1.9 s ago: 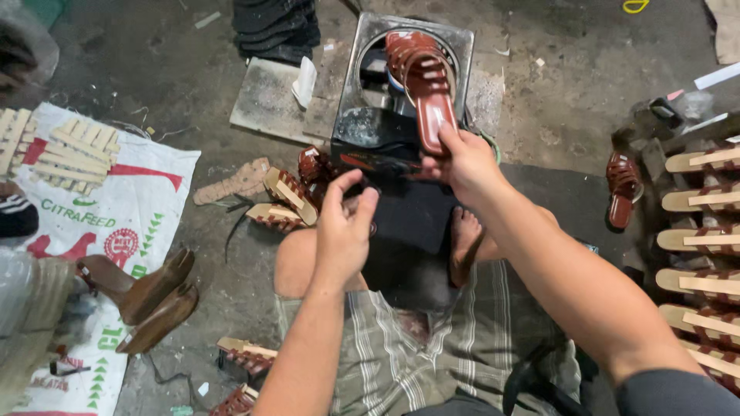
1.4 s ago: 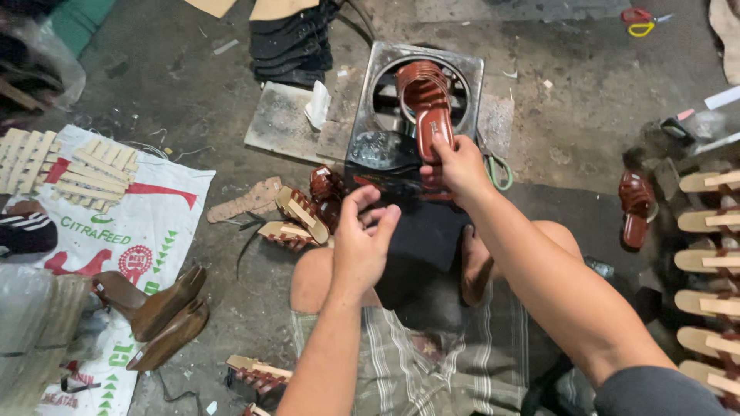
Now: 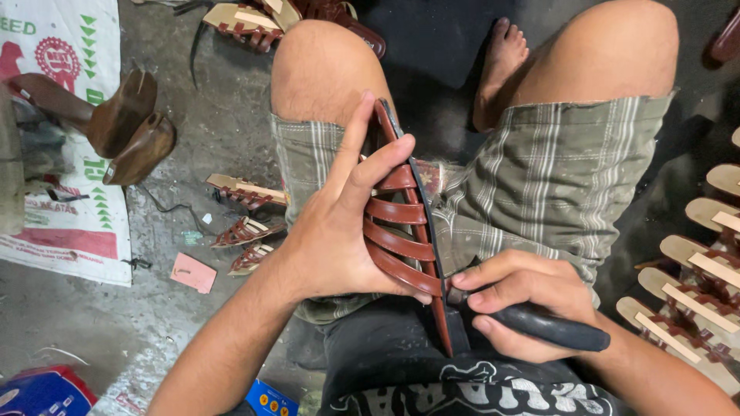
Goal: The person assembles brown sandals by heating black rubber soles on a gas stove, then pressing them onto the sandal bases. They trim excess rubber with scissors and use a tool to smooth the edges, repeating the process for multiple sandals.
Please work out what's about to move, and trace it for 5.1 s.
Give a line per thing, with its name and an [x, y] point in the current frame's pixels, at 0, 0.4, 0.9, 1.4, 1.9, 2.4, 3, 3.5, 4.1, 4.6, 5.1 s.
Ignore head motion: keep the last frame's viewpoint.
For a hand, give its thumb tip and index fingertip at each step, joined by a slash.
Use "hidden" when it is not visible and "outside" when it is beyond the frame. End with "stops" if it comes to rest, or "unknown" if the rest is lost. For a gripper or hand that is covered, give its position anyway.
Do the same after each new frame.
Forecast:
brown strappy sandal: [407, 225] [406, 218] [410, 220] [414, 224] [408, 222] [404, 235] [415, 237] [433, 262] [440, 261] [456, 218] [459, 225]
black-handled hammer: [526, 320] [523, 309] [528, 283] [536, 260] [539, 273] [550, 269] [567, 261] [624, 296] [652, 301] [619, 241] [624, 266]
left hand: [426, 305]/[405, 142] [432, 294]/[411, 137] [424, 268]/[417, 142] [425, 260]/[428, 151] [419, 292]/[362, 105] [423, 281]/[373, 109] [432, 267]/[397, 103] [451, 305]/[439, 150] [459, 272]/[450, 135] [466, 227]/[451, 99] [472, 244]/[472, 145]
right hand: [476, 316]/[479, 297] [471, 306]/[468, 291] [472, 296]/[469, 281] [479, 287]/[474, 269] [486, 290]/[483, 271] [485, 287]/[476, 273] [489, 270]/[485, 253] [519, 313]/[508, 297] [531, 297]/[523, 280] [524, 239]/[527, 223] [526, 259]/[532, 239]

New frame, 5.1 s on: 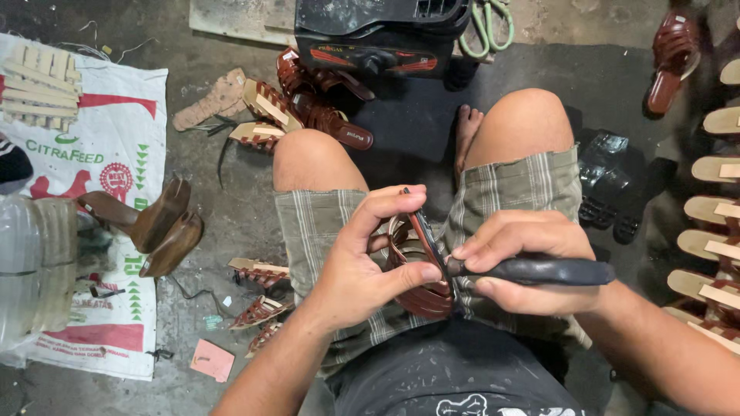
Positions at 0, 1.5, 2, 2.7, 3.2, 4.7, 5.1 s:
brown strappy sandal: [421, 263] [446, 274] [435, 284] [423, 289] [414, 282] [437, 266] [405, 271]
black-handled hammer: [528, 272] [616, 293] [557, 322] [525, 326] [528, 336] [538, 329] [517, 350]
left hand: [435, 278]/[418, 202] [479, 310]/[468, 220] [455, 327]/[471, 252] [441, 340]/[460, 295] [447, 352]/[469, 314] [452, 300]/[406, 216] [422, 338]/[378, 206]
right hand: [481, 285]/[478, 266] [558, 324]/[544, 305] [507, 333]/[502, 317] [487, 345]/[481, 330] [495, 356]/[488, 341] [482, 312]/[488, 280] [481, 386]/[471, 336]

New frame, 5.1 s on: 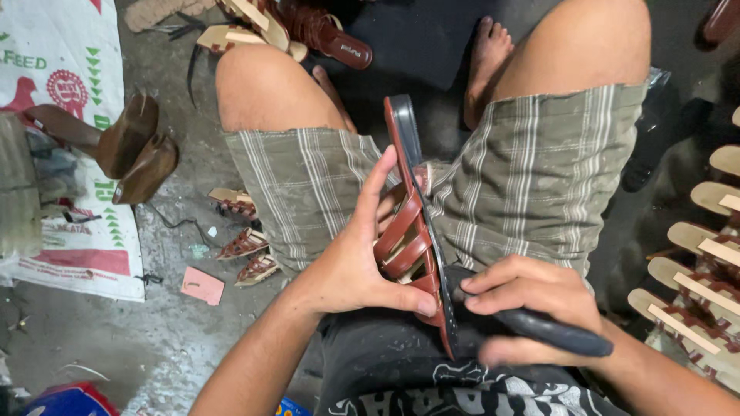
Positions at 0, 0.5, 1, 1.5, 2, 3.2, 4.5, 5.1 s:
brown strappy sandal: [413, 231] [422, 227] [418, 229] [416, 236] [416, 245] [411, 259] [422, 263] [426, 263]
black-handled hammer: [532, 322] [540, 318] [545, 311] [548, 298] [533, 304] [523, 279] [505, 237] [508, 225]
left hand: [428, 309]/[383, 148] [438, 331]/[396, 158] [436, 330]/[391, 161] [409, 284]/[342, 129] [433, 310]/[402, 170] [416, 285]/[361, 137] [408, 273]/[378, 165] [406, 251]/[386, 160]
right hand: [487, 355]/[481, 303] [485, 330]/[482, 316] [492, 323]/[492, 311] [507, 323]/[504, 310] [497, 329]/[493, 315] [478, 300]/[475, 287] [465, 268]/[462, 256] [472, 253]/[466, 241]

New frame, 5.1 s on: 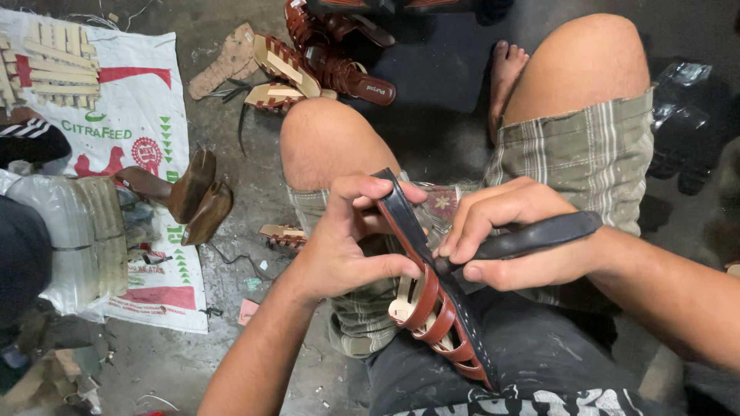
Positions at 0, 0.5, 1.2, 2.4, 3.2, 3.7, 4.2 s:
brown strappy sandal: [430, 287] [435, 294] [466, 207] [546, 172] [673, 7] outside outside
black-handled hammer: [520, 242] [521, 242] hidden [549, 253] stops
left hand: [413, 275]/[385, 192] [419, 274]/[394, 198] [569, 232]/[733, 114] [498, 166]/[501, 128] [597, 85]/[601, 61] [558, 115]/[557, 98] [602, 106]/[600, 86]
right hand: [474, 276]/[467, 264] [463, 278]/[458, 268] [599, 229]/[606, 147] [613, 181]/[592, 180] [671, 62]/[654, 60] [654, 46]/[701, 23] [634, 41]/[677, 21]

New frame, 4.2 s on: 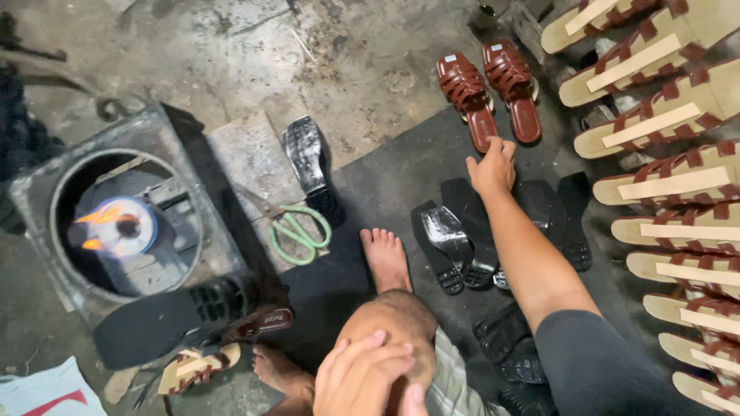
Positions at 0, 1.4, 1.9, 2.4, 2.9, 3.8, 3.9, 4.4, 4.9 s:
brown strappy sandal: [468, 98] [445, 182] stops
green-handled scissors: [287, 223] [316, 185] outside outside outside outside outside outside outside
black rubber sole: [311, 169] [94, 288] [325, 361] outside outside [290, 400] [291, 405] [307, 403] [340, 379]
left hand: [418, 372]/[406, 356] outside outside outside outside outside outside outside outside
right hand: [467, 160]/[488, 136] [332, 191]/[347, 178] outside/[410, 408] outside outside outside outside outside outside

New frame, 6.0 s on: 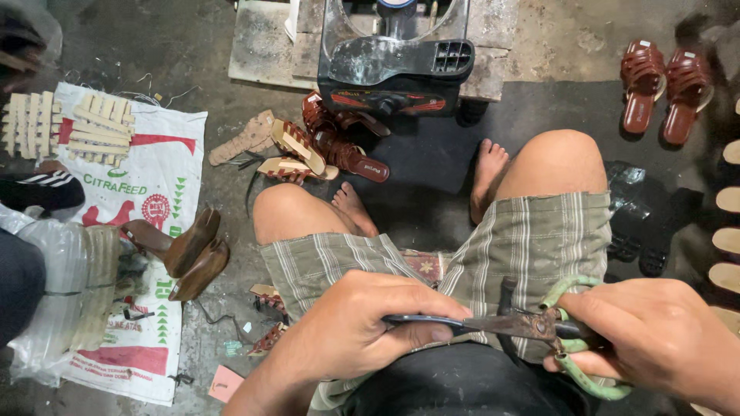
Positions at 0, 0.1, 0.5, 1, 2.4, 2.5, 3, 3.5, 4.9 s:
green-handled scissors: [543, 327] [548, 320] [508, 314] [509, 321] [545, 333] [542, 334] [552, 334] [523, 93] [494, 79]
black rubber sole: [422, 324] [425, 313] [448, 314] [448, 317] [403, 318] [396, 317] [347, 304] [368, 131] outside
left hand: [442, 336]/[456, 311] [442, 325]/[452, 301] [444, 309]/[438, 288] [450, 316]/[444, 294] [459, 348]/[450, 324] [460, 352]/[453, 325] [445, 340]/[431, 322] [340, 102]/[352, 78] [398, 46]/[385, 12]
right hand: [566, 363]/[567, 302] [557, 357]/[559, 296] [498, 353]/[517, 284] [512, 360]/[521, 300] [561, 363]/[566, 301] [558, 363]/[564, 301] [572, 363]/[573, 301] [522, 110]/[537, 102] [468, 30]/outside

